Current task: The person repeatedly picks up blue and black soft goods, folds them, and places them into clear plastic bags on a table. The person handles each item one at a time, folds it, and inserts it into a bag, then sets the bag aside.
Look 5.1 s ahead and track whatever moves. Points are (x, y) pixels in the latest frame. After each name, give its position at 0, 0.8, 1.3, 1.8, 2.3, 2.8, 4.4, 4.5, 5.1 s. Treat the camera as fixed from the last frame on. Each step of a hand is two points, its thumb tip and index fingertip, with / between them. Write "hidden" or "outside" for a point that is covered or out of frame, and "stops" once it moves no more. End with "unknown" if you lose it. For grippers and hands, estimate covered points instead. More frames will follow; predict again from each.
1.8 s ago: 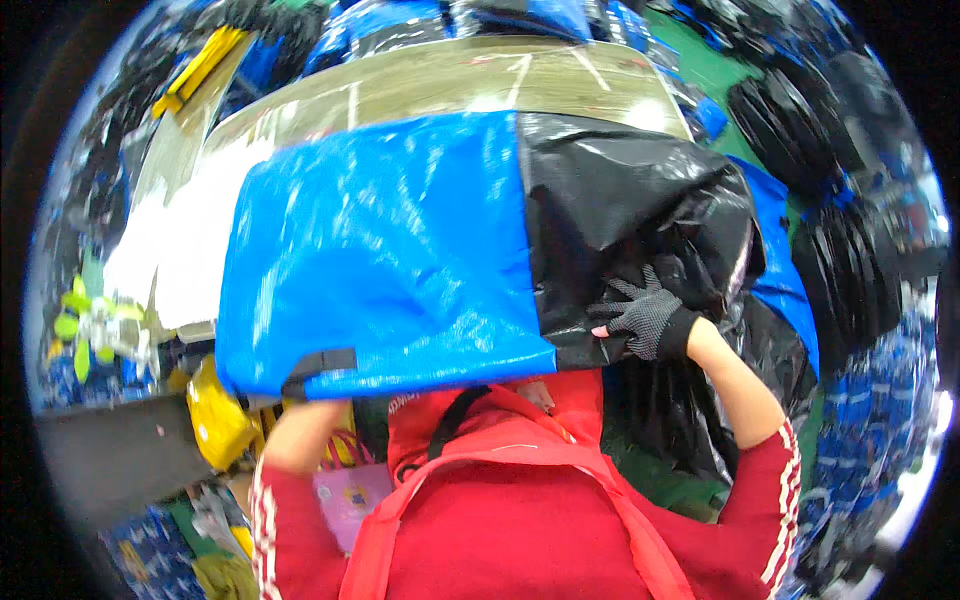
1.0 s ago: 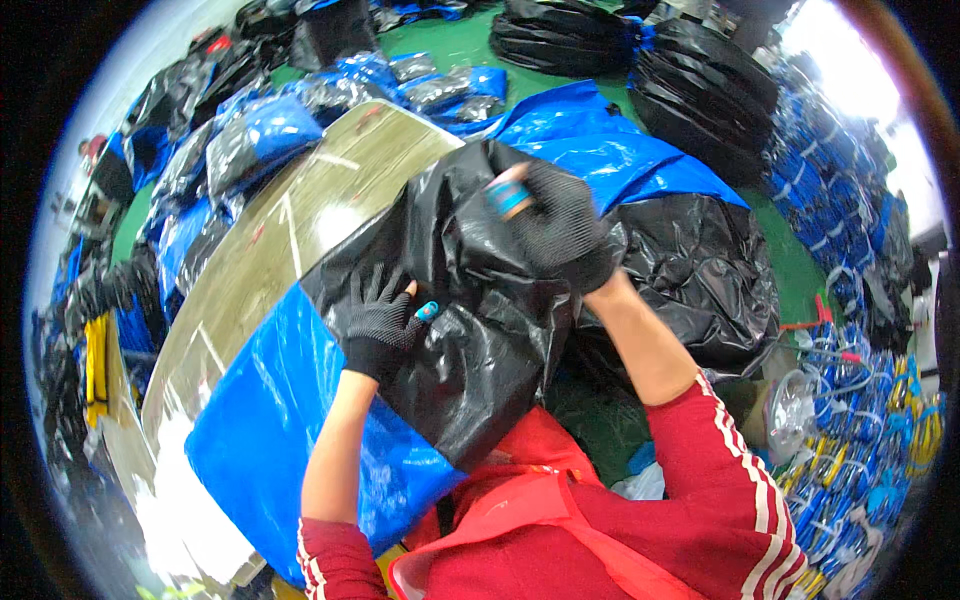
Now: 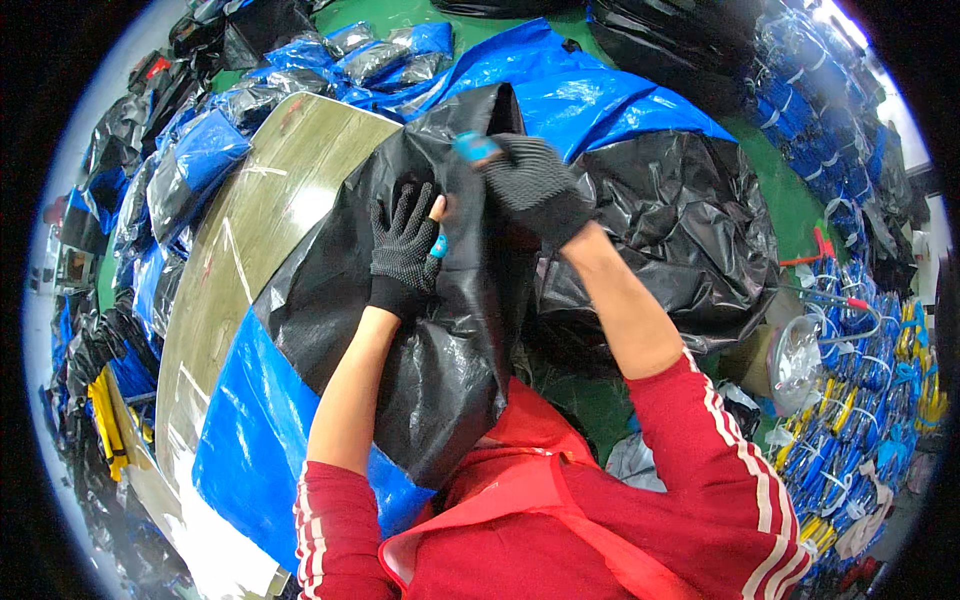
blue and black tarp bag: (367, 352) (359, 390) (348, 373) (364, 362) (337, 384) (353, 369) (318, 405) (317, 407) (330, 393)
left hand: (448, 246)/(442, 195) (418, 298)/(414, 242) (426, 327)/(417, 276) (349, 372)/(343, 338) (334, 560)/(310, 552) (274, 515)/(270, 518) (312, 409)/(286, 381) (314, 414)/(289, 386) (274, 505)/(278, 498)
right hand: (483, 176)/(493, 167) (472, 231)/(455, 180) (437, 283)/(442, 261) (381, 265)/(392, 231) (391, 235)/(402, 210) (389, 234)/(416, 204) (325, 433)/(291, 379) (318, 436)/(286, 386) (307, 435)/(276, 406)

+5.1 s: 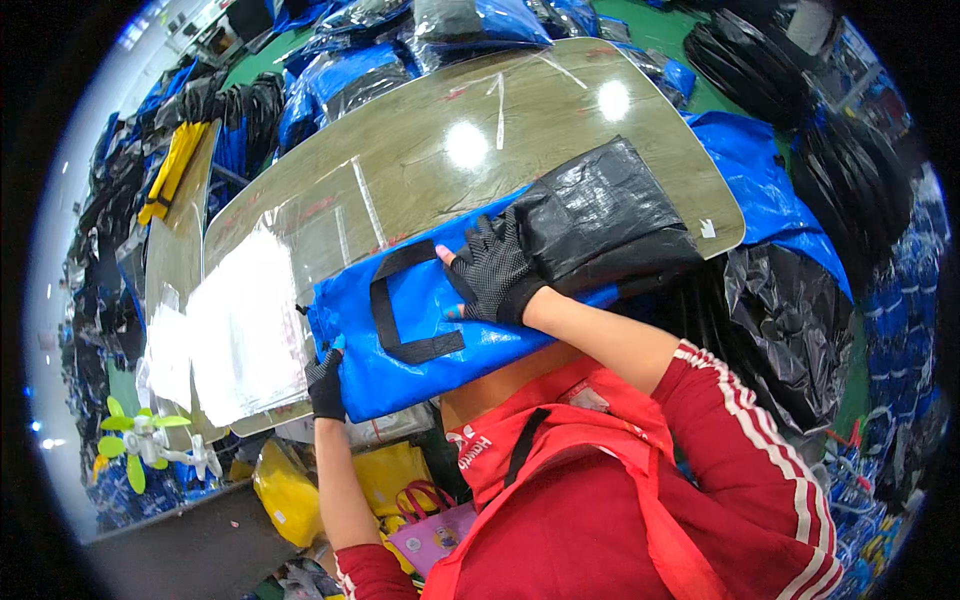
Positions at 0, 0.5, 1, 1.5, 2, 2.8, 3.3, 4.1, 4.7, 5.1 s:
blue and black tarp bag: (502, 274) (503, 278) (587, 237) (600, 245) (614, 294) (619, 230) (624, 294) (523, 369) (517, 375) (516, 384)
clear plastic bag: hidden hidden hidden hidden hidden (442, 229) (438, 238) (438, 226) (491, 219) (492, 233)
left hand: (334, 342)/(336, 341) (321, 345)/(323, 339) (648, 202)/(636, 186) (618, 188)/(628, 167) (555, 218)/(571, 220) (523, 322)/(515, 282) (481, 278)/(470, 276) (463, 327)/(455, 312) (422, 306)/(414, 294) (432, 337)/(434, 324)
right hand: (461, 294)/(448, 247) (492, 291)/(470, 252) (532, 325)/(517, 297) (612, 259)/(640, 198) (693, 260)/(686, 234) (686, 254)/(674, 239) (690, 275)/(676, 253) (551, 244)/(548, 256) (573, 282)/(576, 279) (598, 294)/(588, 290)

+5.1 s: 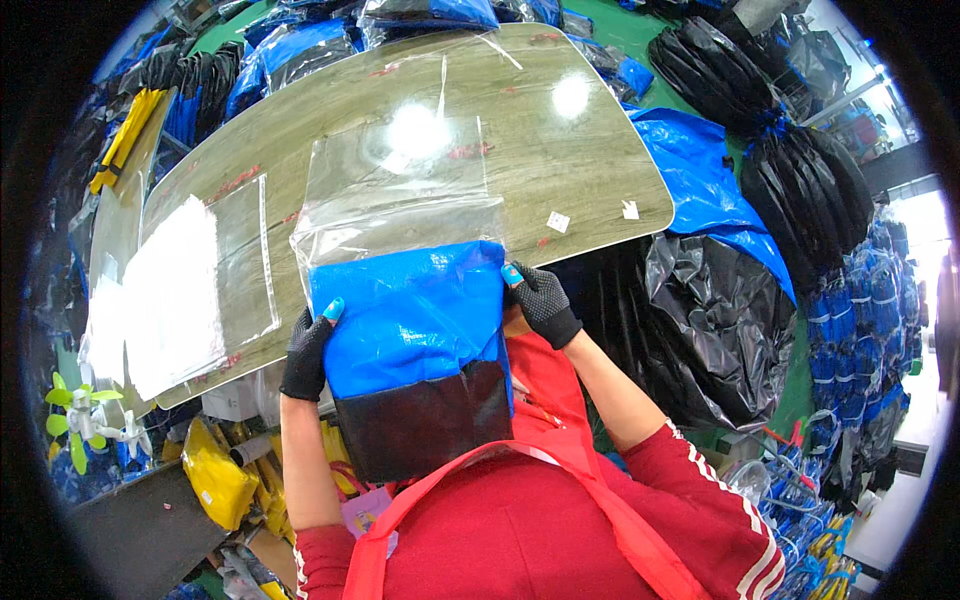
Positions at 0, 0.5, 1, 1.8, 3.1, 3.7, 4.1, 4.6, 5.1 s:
blue and black tarp bag: (415, 357) (417, 354) (452, 347) (449, 343) (451, 340) (468, 349) (463, 352) (450, 349) (442, 217)
clear plastic bag: (399, 202) (403, 215) (408, 216) (429, 228) (438, 277) (449, 291) (449, 298) (444, 320) (412, 215)
left hand: (332, 304)/(339, 293) (344, 332)/(340, 313) (387, 360)/(378, 346) (366, 348)/(363, 332) (384, 345)/(376, 321) (403, 379)/(392, 357) (366, 361)/(367, 358) (415, 433)/(407, 390) (454, 359)/(432, 321)
right hand: (505, 268)/(498, 266) (518, 282)/(505, 274) (529, 335)/(532, 323) (535, 331)/(528, 323) (514, 287)/(508, 287) (519, 293)/(515, 259) (525, 284)/(517, 267) (534, 398)/(527, 363) (516, 276)/(538, 173)

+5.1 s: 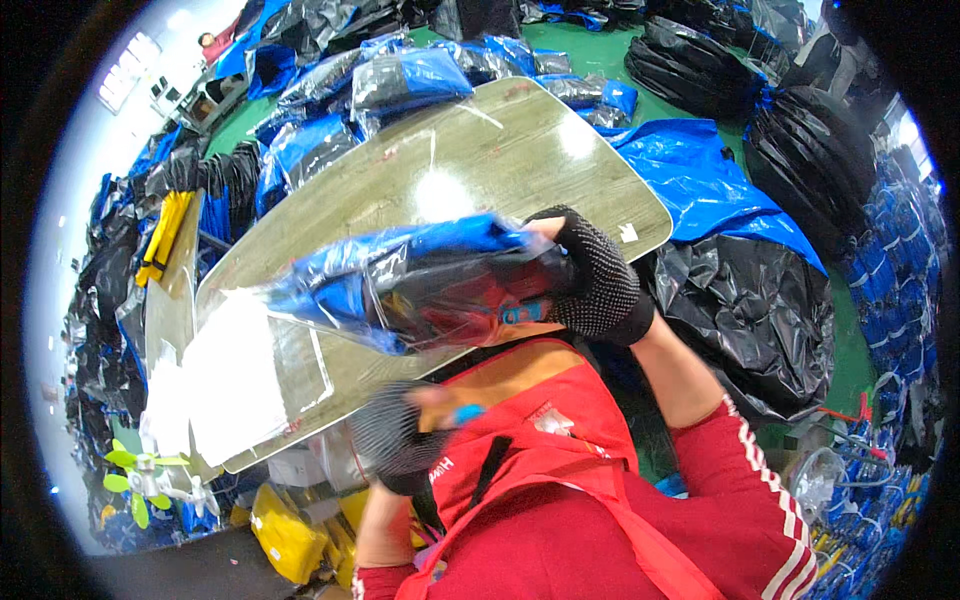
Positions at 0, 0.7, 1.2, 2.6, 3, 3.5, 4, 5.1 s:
blue and black tarp bag: (427, 282) (408, 245) (378, 212) (477, 365) (467, 358) (485, 374) (400, 233) (379, 96)
clear plastic bag: (405, 285) (408, 245) (353, 184) (469, 348) (463, 349) (481, 368) (390, 228) (377, 97)
left hand: (476, 398)/(453, 369) (325, 292)/(302, 248) (209, 247)/(216, 225) (334, 285)/(353, 282) (332, 333)/(352, 324) (439, 341)/(438, 294) (316, 363)/(325, 340) (353, 316)/(370, 261)
right hand: (496, 317)/(496, 229) (516, 174)/(502, 174) (437, 85)/(444, 68) (525, 38)/(520, 46) (526, 217)/(506, 229) (485, 275)/(462, 247) (431, 167)/(432, 163) (395, 356)/(382, 330)

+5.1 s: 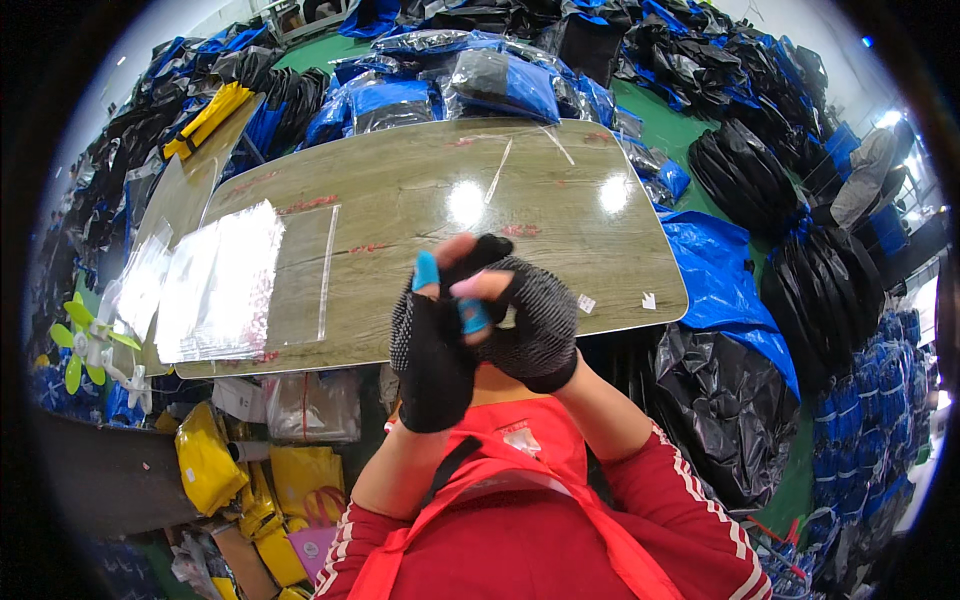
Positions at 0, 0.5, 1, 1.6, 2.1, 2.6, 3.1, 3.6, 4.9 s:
blue and black tarp bag: (725, 333) (725, 333) (725, 333) (725, 333) (725, 333) (725, 333) (725, 333) (725, 333) (742, 356)
left hand: (433, 267)/(456, 227) (460, 262)/(459, 244) (441, 269)/(449, 259) (453, 258)/(478, 225) (462, 268)/(472, 240) (467, 281)/(493, 251) (464, 271)/(472, 251) (495, 325)/(508, 302) (492, 355)/(490, 369)
right hand: (450, 322)/(452, 293) (474, 292)/(468, 273) (467, 299)/(457, 266) (477, 319)/(473, 281) (483, 322)/(472, 288) (478, 321)/(483, 292) (487, 302)/(486, 281) (512, 308)/(508, 267) (710, 324)/(719, 328)

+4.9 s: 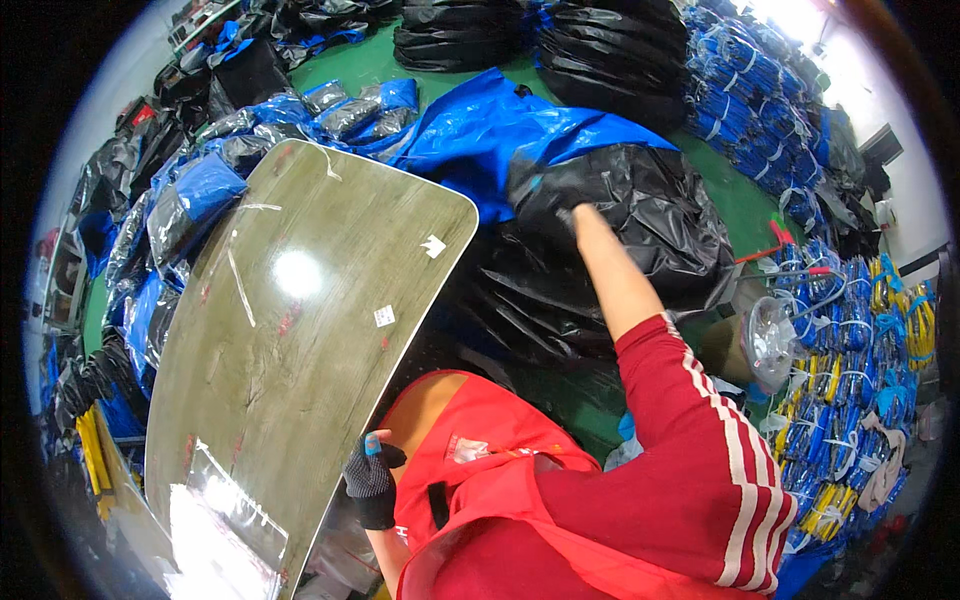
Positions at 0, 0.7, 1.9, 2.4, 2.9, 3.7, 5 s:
blue and black tarp bag: (578, 180) (338, 388) (314, 389) (303, 378) (323, 376) (297, 385) (293, 354)
left hand: (368, 437)/(386, 437) (179, 459)/(180, 444) (234, 461)/(205, 453) (291, 380)/(269, 362) (374, 327)/(338, 296) (194, 459)/(185, 469) (333, 382)/(299, 349)
right hand: (518, 190)/(532, 181) (482, 404)/(469, 392) (373, 121)/(381, 122) (393, 193)/(433, 186) (504, 218)/(526, 213) (347, 144)/(355, 129) (367, 213)/(375, 160)

